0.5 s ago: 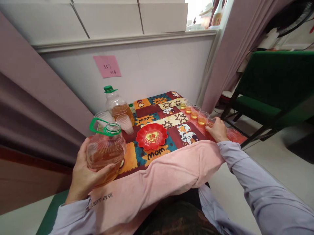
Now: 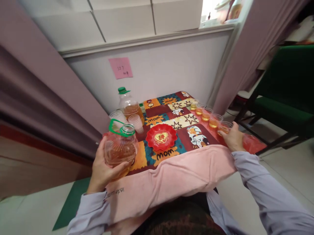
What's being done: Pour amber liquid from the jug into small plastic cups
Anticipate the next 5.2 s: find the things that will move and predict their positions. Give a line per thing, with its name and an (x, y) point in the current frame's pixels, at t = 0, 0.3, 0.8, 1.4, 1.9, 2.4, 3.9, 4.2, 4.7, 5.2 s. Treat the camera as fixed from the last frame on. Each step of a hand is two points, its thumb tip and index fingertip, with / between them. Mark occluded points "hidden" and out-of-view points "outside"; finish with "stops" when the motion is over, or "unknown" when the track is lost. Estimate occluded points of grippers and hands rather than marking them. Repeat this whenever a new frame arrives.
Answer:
small clear plastic cup: hidden hidden (130, 120) (134, 122) (157, 129) (160, 135) stops
left hand: (128, 159)/(106, 137) (125, 161)/(102, 140) (124, 164)/(103, 142) (124, 166)/(99, 144) (124, 162)/(102, 142) (129, 159)/(110, 138) (128, 160)/(108, 138) (132, 161)/(110, 138) (93, 159)/(95, 154) (103, 164)/(107, 155)
right hand: (218, 130)/(233, 122) (207, 130)/(210, 121) (137, 125)/(134, 123) (135, 125)/(136, 126) (158, 130)/(160, 134) (160, 138)/(161, 125) (169, 130)/(176, 123) (127, 155)/(136, 133) (131, 140)/(132, 133) (134, 140)/(129, 131)

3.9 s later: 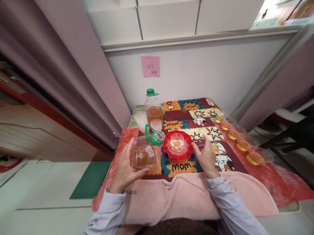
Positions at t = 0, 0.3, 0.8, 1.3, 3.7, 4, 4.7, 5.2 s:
left hand: (149, 167)/(133, 139) (153, 169)/(135, 140) (117, 157)/(118, 150) (124, 162)/(128, 153) (125, 163)/(124, 153) (128, 162)/(124, 153) stops
right hand: (192, 142)/(201, 135) (153, 167)/(162, 140) (159, 150)/(157, 140) (162, 151)/(154, 137) unknown

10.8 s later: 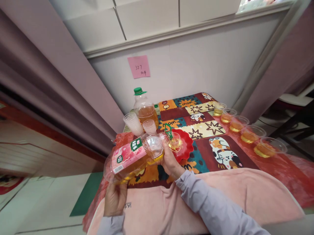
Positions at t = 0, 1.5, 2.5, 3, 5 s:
open jug with green handle and pink label: (136, 157) (136, 156) (137, 157) (138, 157) (129, 157)
left hand: (116, 169)/(116, 161) (115, 170)/(117, 162) (116, 171)/(117, 163) (103, 179)/(117, 161) (135, 166)/(115, 141)

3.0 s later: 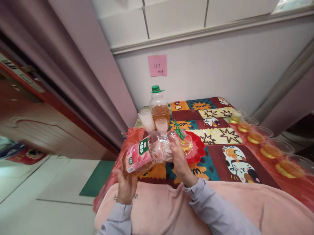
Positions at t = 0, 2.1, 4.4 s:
open jug with green handle and pink label: (149, 152) (142, 150) hidden
small clear plastic cup: (186, 144) (181, 140) (225, 110)
left hand: (116, 166)/(129, 152) (147, 159)/(130, 133) unknown

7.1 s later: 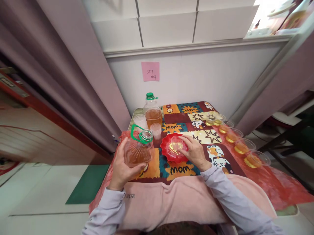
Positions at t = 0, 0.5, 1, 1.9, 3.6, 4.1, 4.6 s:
open jug with green handle and pink label: (138, 151) (138, 151) (144, 151) (151, 151) (141, 155) stops
left hand: (145, 162)/(127, 138) (145, 161)/(127, 139) (149, 164)/(132, 140) (154, 163)/(136, 136) (123, 160)/(120, 153) unknown
right hand: (178, 148)/(178, 137) (175, 146)/(178, 134) (155, 163)/(162, 136) (160, 149)/(157, 138) (164, 145)/(160, 139) (165, 143)/(159, 139) (166, 142)/(157, 140)

